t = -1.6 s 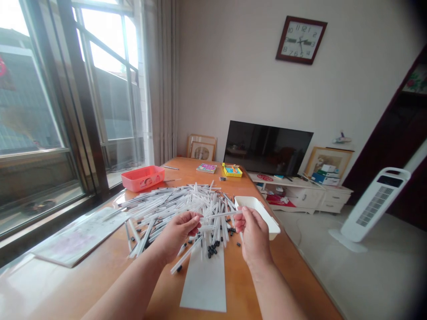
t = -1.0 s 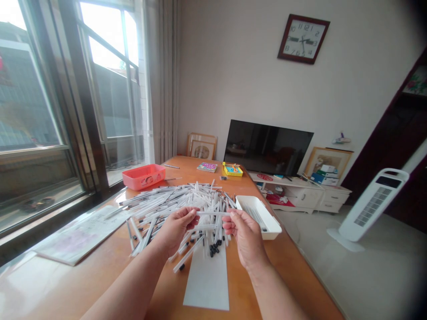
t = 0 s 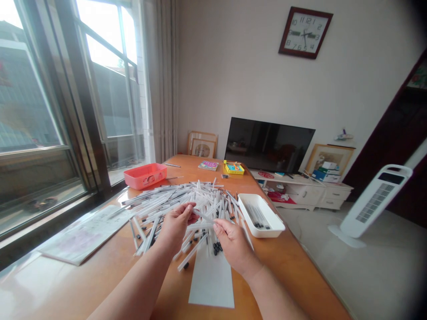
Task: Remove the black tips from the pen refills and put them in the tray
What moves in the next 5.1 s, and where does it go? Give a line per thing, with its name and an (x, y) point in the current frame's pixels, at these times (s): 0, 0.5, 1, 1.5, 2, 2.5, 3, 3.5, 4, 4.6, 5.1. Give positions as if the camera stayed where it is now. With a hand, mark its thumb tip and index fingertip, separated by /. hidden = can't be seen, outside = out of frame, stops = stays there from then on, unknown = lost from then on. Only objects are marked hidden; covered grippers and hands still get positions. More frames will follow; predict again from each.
translucent white pen: (204, 218) (203, 218) (204, 218) (203, 218) (204, 216) (246, 193) (257, 211) hidden hidden hidden hidden
left hand: (196, 205)/(197, 205) (196, 205)/(197, 205) (196, 206)/(197, 206) (195, 205)/(197, 205) (195, 204)/(196, 202) (195, 201)/(190, 198) (197, 204)/(194, 202) (200, 206)/(197, 204) (203, 211)/(201, 209) (198, 211)/(197, 208) (206, 244)/(209, 245)
right hand: (216, 226)/(210, 230) (215, 226)/(209, 231) (214, 227)/(208, 229) (214, 227)/(208, 232) (215, 224)/(212, 227) (259, 203)/(256, 209) (268, 216)/(265, 218) (264, 209)/(262, 208) (236, 230)/(239, 237) (238, 230)/(241, 237) (238, 220)/(239, 225)

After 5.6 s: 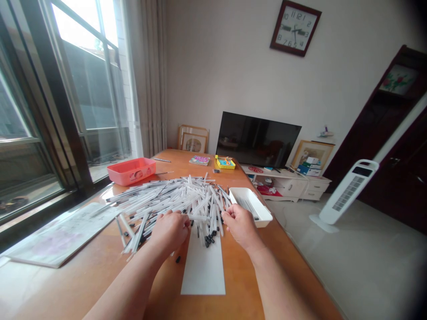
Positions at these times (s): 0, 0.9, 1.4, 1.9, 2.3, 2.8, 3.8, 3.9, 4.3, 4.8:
translucent white pen barrel: (191, 220) (196, 231) (192, 212) (184, 204) (183, 202) (182, 201) (179, 200) (179, 201) (191, 208) (219, 254)
thin black pen refill: hidden hidden hidden (195, 233) (195, 233) (195, 234) (199, 250) (202, 257) (207, 265) (222, 270)
left hand: (184, 227)/(189, 230) (198, 225)/(196, 229) (201, 208)/(199, 212) (186, 204)/(188, 200) (190, 203)/(188, 203) (189, 201)/(186, 209) (187, 203)/(185, 211) (187, 203)/(184, 211) (199, 210)/(194, 218) (217, 264)/(217, 265)
right hand: (226, 213)/(226, 219) (218, 216)/(219, 222) (231, 207)/(229, 209) (222, 219)/(220, 220) (198, 247)/(200, 245) (201, 251)/(201, 252) (206, 272)/(207, 273) (212, 283)/(213, 286) (226, 289)/(224, 290) (238, 280)/(238, 285)

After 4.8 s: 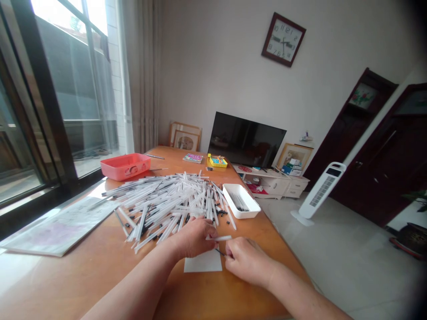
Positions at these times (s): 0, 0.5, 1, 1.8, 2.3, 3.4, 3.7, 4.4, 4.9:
translucent white pen barrel: (218, 238) (221, 246) (215, 230) (209, 215) (210, 216) (207, 207) (202, 202) (202, 204) (212, 210)
thin black pen refill: (220, 252) (221, 254) (224, 237) (244, 210) (238, 211) hidden hidden hidden hidden
small black pen tip: (228, 222) (228, 222) (228, 222) (228, 222) (228, 222) (228, 222) (228, 222) (223, 204) (222, 204)
left hand: (216, 246)/(216, 247) (211, 249)/(215, 252) (214, 235)/(214, 236) (211, 219)/(208, 226) (211, 220)/(207, 227) (213, 212)/(213, 213) (208, 204)/(210, 208) (203, 202)/(209, 204) (214, 211)/(218, 216)
right hand: (233, 259)/(233, 263) (238, 261)/(235, 262) (232, 242)/(233, 249) (265, 207)/(260, 212) (261, 208)/(256, 213) (236, 210)/(231, 209) (233, 221)/(231, 222) (224, 202)/(226, 201) (226, 200)/(224, 201)

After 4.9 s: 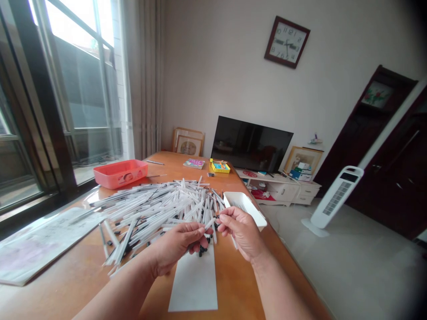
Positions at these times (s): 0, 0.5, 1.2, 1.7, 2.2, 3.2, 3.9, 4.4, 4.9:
small black pen tip: (218, 220) (217, 220) (217, 224) (218, 228) (220, 228) hidden hidden (217, 223) hidden
left hand: (207, 229)/(213, 235) (208, 231)/(214, 237) (208, 233)/(213, 239) (210, 236)/(213, 244) (211, 237)/(213, 245) (209, 237)/(209, 244) (209, 232)/(210, 244) (209, 234)/(203, 241) (207, 228)/(205, 244)
right hand: (222, 215)/(221, 215) (221, 218)/(218, 218) (219, 222)/(216, 220) (219, 225)/(220, 229) (220, 217)/(224, 235) (217, 220)/(224, 235) (219, 217)/(222, 232) (222, 212)/(217, 223) (222, 212)/(222, 222)

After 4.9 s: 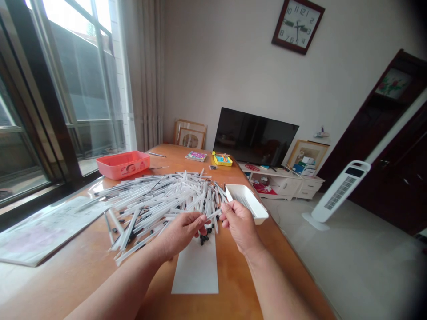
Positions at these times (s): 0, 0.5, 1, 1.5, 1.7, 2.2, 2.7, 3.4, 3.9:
translucent white pen barrel: (211, 216) (211, 217) (218, 211) (220, 211) (221, 210) (221, 210) (224, 209) (229, 206) (238, 202)
left hand: (208, 219)/(206, 234) (211, 223)/(207, 230) (183, 196)/(183, 196) (178, 214)/(181, 214) (176, 215)/(181, 213) (185, 224)/(193, 223) (164, 206)/(170, 203) (176, 210)/(178, 206) (192, 205)/(194, 201)
right hand: (224, 203)/(223, 213) (223, 202)/(220, 210) (236, 197)/(232, 206) (238, 197)/(234, 206) (240, 196)/(236, 206) (240, 196)/(236, 205) (241, 196)/(237, 202) (248, 193)/(242, 201) (254, 194)/(248, 201)

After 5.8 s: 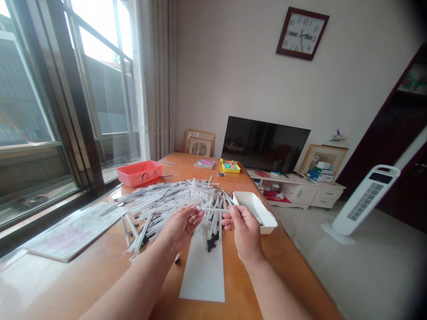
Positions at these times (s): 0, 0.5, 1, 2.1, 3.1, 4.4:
translucent white pen barrel: (214, 210) (206, 216) (207, 216) (211, 214) (262, 205) hidden
left hand: (197, 208)/(195, 206) (197, 208)/(195, 202) (202, 207)/(201, 204) (196, 203)/(194, 200) (194, 200)/(190, 198) (200, 215)/(201, 215)
right hand: (234, 207)/(230, 210) (216, 219)/(218, 219) (213, 224)/(212, 226) (229, 210)/(222, 218) (272, 213)/(268, 215) (225, 229)/(227, 233)

